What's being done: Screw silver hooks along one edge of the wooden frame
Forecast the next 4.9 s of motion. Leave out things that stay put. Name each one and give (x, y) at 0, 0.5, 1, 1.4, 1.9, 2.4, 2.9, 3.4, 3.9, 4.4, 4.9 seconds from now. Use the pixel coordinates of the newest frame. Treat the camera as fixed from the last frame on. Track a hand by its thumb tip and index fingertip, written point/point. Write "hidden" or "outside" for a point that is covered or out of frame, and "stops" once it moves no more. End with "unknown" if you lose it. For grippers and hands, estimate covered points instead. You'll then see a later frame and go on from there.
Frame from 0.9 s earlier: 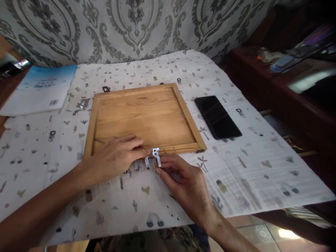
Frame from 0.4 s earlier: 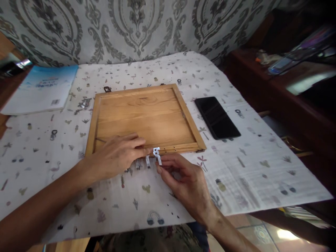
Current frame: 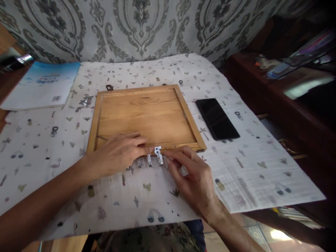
yellow and black screwdriver: (104, 139) (104, 138) (101, 136) (89, 109) (37, 90) (66, 105) (75, 108) (73, 108) (71, 107) stops
left hand: (139, 150)/(151, 153) (140, 148)/(149, 153) (140, 142)/(153, 144) (112, 97)/(119, 96) (62, 77)/(69, 77) (76, 103)/(73, 102) (81, 108)/(78, 105) (81, 108)/(78, 106) (80, 108)/(78, 105) (77, 111)/(80, 110) (79, 111)/(81, 110)
right hand: (169, 158)/(161, 153) (168, 161)/(154, 155) stops

